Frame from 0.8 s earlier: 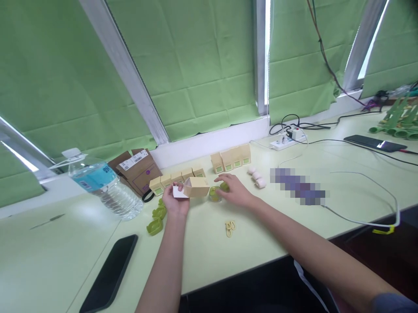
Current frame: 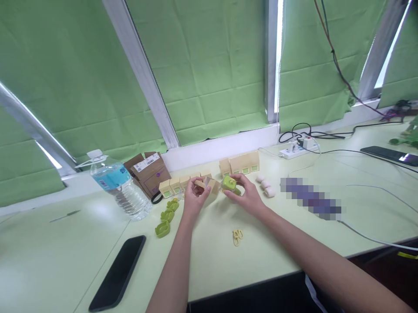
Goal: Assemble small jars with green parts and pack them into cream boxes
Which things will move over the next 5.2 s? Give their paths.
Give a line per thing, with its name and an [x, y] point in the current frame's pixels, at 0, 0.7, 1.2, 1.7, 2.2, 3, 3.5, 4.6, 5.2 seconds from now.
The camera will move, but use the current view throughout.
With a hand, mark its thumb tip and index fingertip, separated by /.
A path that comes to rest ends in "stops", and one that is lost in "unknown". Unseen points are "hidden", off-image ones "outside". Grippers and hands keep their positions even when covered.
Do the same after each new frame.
cream box with green label: [208, 188] [218, 192] [218, 196] [219, 198] [218, 201] [219, 203] [219, 201] [221, 203] [211, 197]
small green jar: [229, 183] [237, 179] [230, 182] [228, 183] [226, 183] [223, 189] [225, 196] hidden hidden
left hand: [212, 187]/[203, 180] [227, 198]/[221, 192] [228, 201]/[221, 193] [229, 205]/[218, 192] [231, 208]/[218, 193] [229, 208]/[214, 193] [228, 208]/[221, 191] [228, 211]/[218, 194] [207, 186]/[207, 183]
right hand: [226, 191]/[229, 179] [233, 184]/[235, 176] [225, 188]/[229, 179] [225, 187]/[228, 181] [224, 188]/[226, 179] [224, 191]/[221, 184] [225, 189]/[217, 190] [224, 191]/[223, 194] [217, 212]/[214, 186]

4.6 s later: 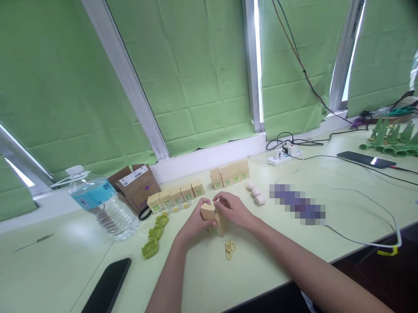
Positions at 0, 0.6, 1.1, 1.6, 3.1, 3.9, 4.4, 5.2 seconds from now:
cream box with green label: [212, 217] [199, 211] [205, 216] [205, 212] [202, 217] [203, 220] stops
left hand: [219, 225]/[209, 207] [197, 199]/[198, 195] [198, 197]/[202, 199] [197, 197]/[196, 196] [199, 201]/[195, 198] [199, 206]/[194, 199] [203, 208]/[200, 201] [203, 203]/[199, 199]
right hand: [215, 203]/[213, 206] [207, 227]/[204, 198] [210, 233]/[203, 206] [210, 230]/[205, 197] [210, 231]/[201, 199] [211, 240]/[202, 202] [210, 227]/[202, 210] [210, 223]/[204, 204]

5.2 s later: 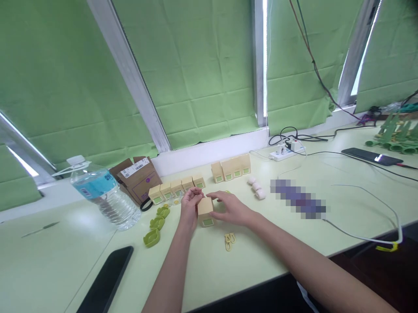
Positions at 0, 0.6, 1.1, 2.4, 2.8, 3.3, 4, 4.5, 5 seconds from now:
cream box with green label: [206, 212] [206, 213] [206, 213] [203, 187] [211, 177] [209, 180] stops
cream box with green label: [217, 172] [217, 172] [217, 172] [217, 172] [217, 172] [216, 170] [208, 156] [207, 196] [213, 200]
left hand: [204, 195]/[200, 191] [204, 197]/[201, 192] [206, 200]/[203, 194] [205, 181]/[197, 179] [214, 176]/[211, 170] [214, 170]/[210, 159] [201, 156]/[195, 149] [199, 188]/[191, 180] [208, 193]/[204, 183]
right hand: [210, 215]/[205, 196] [211, 215]/[205, 198] [210, 213]/[205, 201] [221, 194]/[215, 187] [221, 195]/[215, 191] [219, 197]/[213, 195] [221, 194]/[215, 191] [228, 206]/[221, 188] [218, 194]/[219, 180]

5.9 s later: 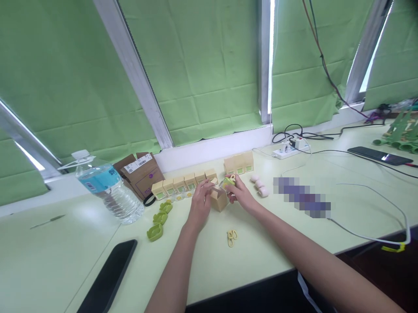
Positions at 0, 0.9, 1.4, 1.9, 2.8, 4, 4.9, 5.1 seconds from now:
small green jar: [228, 183] [225, 183] [226, 187] [223, 185] [222, 191] hidden hidden hidden
left hand: [207, 193]/[215, 186] [214, 196]/[217, 192] [223, 202]/[219, 195] [223, 198]/[218, 195] [221, 197]/[215, 186] [217, 192]/[216, 193] [220, 195]/[221, 193] [220, 194]/[222, 193]
right hand: [225, 184]/[226, 179] [219, 189]/[224, 182] [220, 192]/[222, 181] [220, 190]/[220, 178] [224, 183]/[222, 181] [223, 190]/[221, 187] stops

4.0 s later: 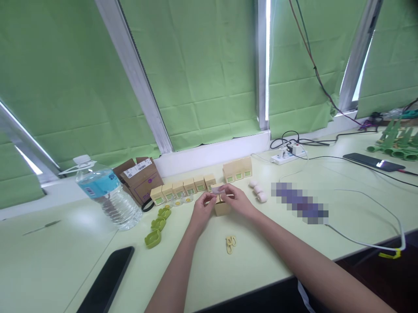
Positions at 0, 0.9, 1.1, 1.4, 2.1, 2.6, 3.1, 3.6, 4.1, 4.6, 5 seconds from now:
cream box with green label: [222, 206] [222, 207] [223, 207] [223, 207] [222, 205] [222, 205] [219, 201] [220, 198] [225, 191] [221, 181] [219, 178]
left hand: [216, 198]/[215, 199] [219, 200]/[220, 199] [219, 200]/[221, 199] [220, 200]/[221, 198] [217, 198]/[217, 192] [218, 199]/[219, 194] [219, 198]/[213, 194] [218, 200]/[214, 189] [225, 195]/[225, 189] [220, 182]/[219, 178] [218, 180]/[219, 176]
right hand: [222, 195]/[220, 192] [222, 193]/[219, 195] [222, 193]/[219, 195] [222, 192]/[219, 195] [223, 195]/[220, 191] [223, 196]/[218, 193] [215, 207]/[214, 192] [230, 196]/[223, 186] [236, 181]/[233, 179] [239, 179]/[235, 177] [229, 189]/[226, 188]

